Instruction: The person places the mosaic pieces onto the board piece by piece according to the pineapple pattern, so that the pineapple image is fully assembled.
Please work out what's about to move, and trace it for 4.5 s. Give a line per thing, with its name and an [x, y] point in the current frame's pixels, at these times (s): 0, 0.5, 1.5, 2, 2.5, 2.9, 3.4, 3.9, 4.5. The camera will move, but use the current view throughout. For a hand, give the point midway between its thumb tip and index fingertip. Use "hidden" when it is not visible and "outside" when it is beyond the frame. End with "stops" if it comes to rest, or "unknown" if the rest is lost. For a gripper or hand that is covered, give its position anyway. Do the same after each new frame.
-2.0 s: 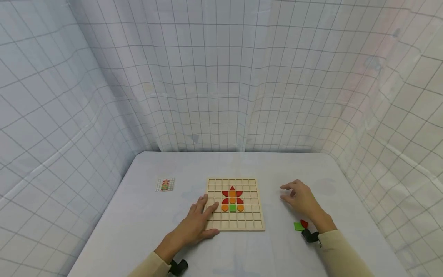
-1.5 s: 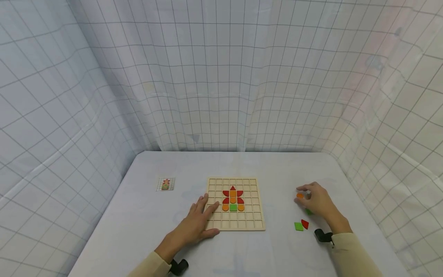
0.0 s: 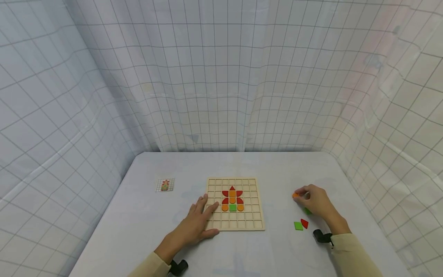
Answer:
orange round mosaic piece: [296, 195] [292, 195] [274, 198] [263, 202] [254, 207] [246, 210] [240, 214] [236, 216] [234, 216]
right hand: [288, 197] [283, 197] [266, 199] [254, 204] [245, 208] [238, 211] [231, 215] [227, 217] [227, 218]

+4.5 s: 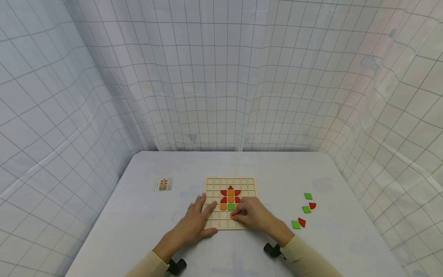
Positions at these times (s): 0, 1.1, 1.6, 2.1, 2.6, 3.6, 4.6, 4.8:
green square mosaic piece: [296, 225] [296, 225] hidden hidden hidden [294, 218] [280, 214] [276, 214]
right hand: [225, 217] [227, 215] [243, 211] [263, 213] [281, 218] [284, 220] [270, 216] [266, 215]

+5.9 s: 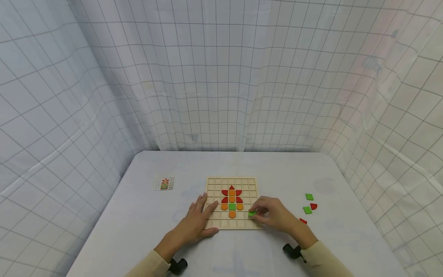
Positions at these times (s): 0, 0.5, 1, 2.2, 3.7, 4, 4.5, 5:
green square mosaic piece: [252, 215] [245, 216] [242, 215] stops
right hand: [244, 216] [237, 217] [235, 218] [233, 219] [292, 193] [297, 196] [298, 197] [294, 196]

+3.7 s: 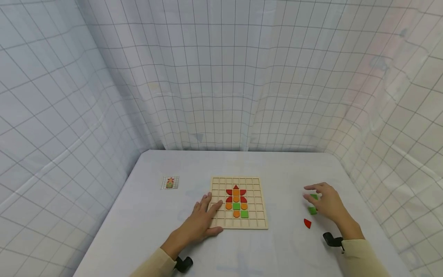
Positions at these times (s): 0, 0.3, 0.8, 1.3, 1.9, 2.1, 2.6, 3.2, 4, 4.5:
green square mosaic piece: [314, 197] [314, 197] [313, 196] [307, 196] [296, 197] [292, 198] [273, 201] [255, 204] [235, 211] [231, 214]
right hand: [296, 194] [302, 197] [303, 197] [299, 196] [289, 199] [285, 200] [267, 202] [248, 205] [228, 212] [225, 216]

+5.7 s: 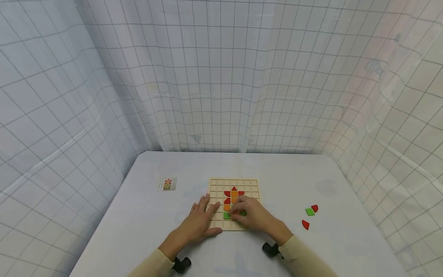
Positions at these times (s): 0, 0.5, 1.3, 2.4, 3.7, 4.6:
green square mosaic piece: [310, 212] [310, 212] hidden [310, 209] [301, 205] [278, 206]
right hand: [223, 216] [242, 212] [288, 207] [303, 211] [294, 207] [271, 208]

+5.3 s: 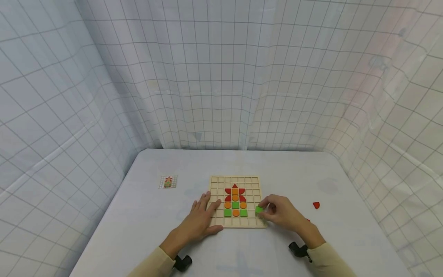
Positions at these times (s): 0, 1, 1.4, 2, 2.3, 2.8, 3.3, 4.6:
green square mosaic piece: [259, 210] [241, 221] [238, 221] stops
right hand: [252, 212] [233, 222] [231, 224] [227, 223] [228, 223] [229, 225] [235, 225] [298, 224]

